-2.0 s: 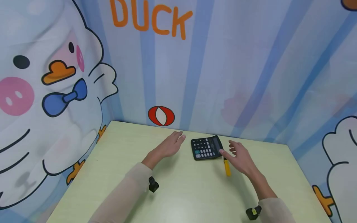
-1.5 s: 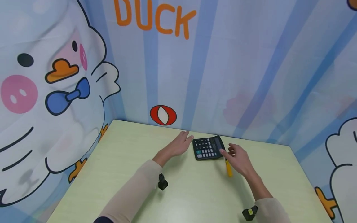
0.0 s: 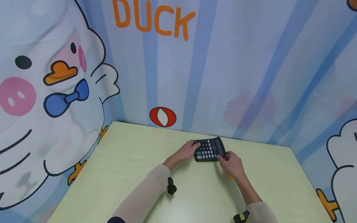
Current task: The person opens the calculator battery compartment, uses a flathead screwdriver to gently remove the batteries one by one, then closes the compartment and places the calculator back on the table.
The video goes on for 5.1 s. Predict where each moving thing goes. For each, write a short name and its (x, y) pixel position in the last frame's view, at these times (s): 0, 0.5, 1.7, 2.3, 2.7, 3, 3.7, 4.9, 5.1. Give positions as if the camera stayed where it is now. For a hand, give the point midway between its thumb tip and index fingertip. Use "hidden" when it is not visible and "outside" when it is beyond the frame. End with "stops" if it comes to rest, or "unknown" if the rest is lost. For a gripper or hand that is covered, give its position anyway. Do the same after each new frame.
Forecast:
black calculator: (209, 150) (208, 150) (207, 149) (208, 149) (206, 147) (206, 145) (205, 144) (201, 144) (200, 144)
left hand: (195, 139) (194, 138) (188, 133) (187, 135) (186, 134) (186, 134) (186, 135) (190, 136) (190, 137)
right hand: (218, 153) (218, 153) (221, 150) (221, 147) (220, 145) (221, 141) (220, 139) (214, 139) (212, 139)

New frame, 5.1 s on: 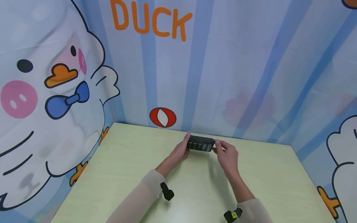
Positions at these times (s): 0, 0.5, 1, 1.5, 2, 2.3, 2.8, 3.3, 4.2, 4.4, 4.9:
black calculator: (200, 144) (200, 150) (200, 151) (198, 155) (194, 157) (193, 158) stops
black battery cover: hidden hidden (200, 154) (198, 156) (194, 158) (193, 159) stops
left hand: (190, 137) (192, 137) (190, 140) (188, 145) (186, 146) stops
right hand: (212, 138) (207, 140) (208, 144) (206, 148) (203, 152) stops

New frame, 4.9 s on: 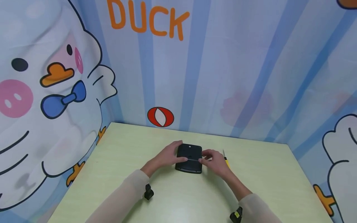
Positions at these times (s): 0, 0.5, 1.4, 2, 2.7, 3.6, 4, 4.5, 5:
left hand: (184, 147) (186, 150) (190, 153) stops
right hand: (198, 153) (194, 153) (189, 154) stops

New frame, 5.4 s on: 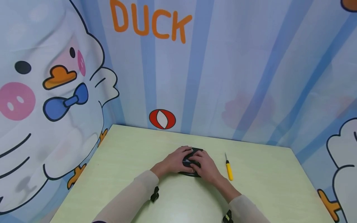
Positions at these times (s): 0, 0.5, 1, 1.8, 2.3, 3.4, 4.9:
black battery cover: (189, 161) (188, 161) (189, 160) (190, 159) (192, 158) (199, 158) (208, 156)
right hand: (188, 159) (188, 159) (189, 158) (191, 156) (193, 156) (196, 156) (204, 153)

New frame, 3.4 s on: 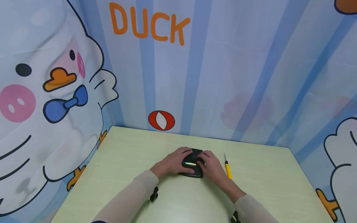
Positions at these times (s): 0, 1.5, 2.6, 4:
black battery cover: (199, 159) (207, 157) (209, 158) (209, 160)
right hand: (196, 157) (203, 154) (206, 156) (207, 156)

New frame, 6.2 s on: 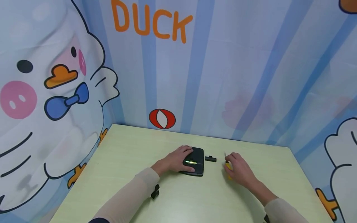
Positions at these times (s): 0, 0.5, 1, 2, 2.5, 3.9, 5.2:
yellow-handled screwdriver: (228, 165) (227, 166) (228, 166) (227, 164) (226, 157) (218, 149) (210, 151)
right hand: (221, 159) (224, 160) (224, 164) (225, 166) (225, 157) (214, 146) (207, 145)

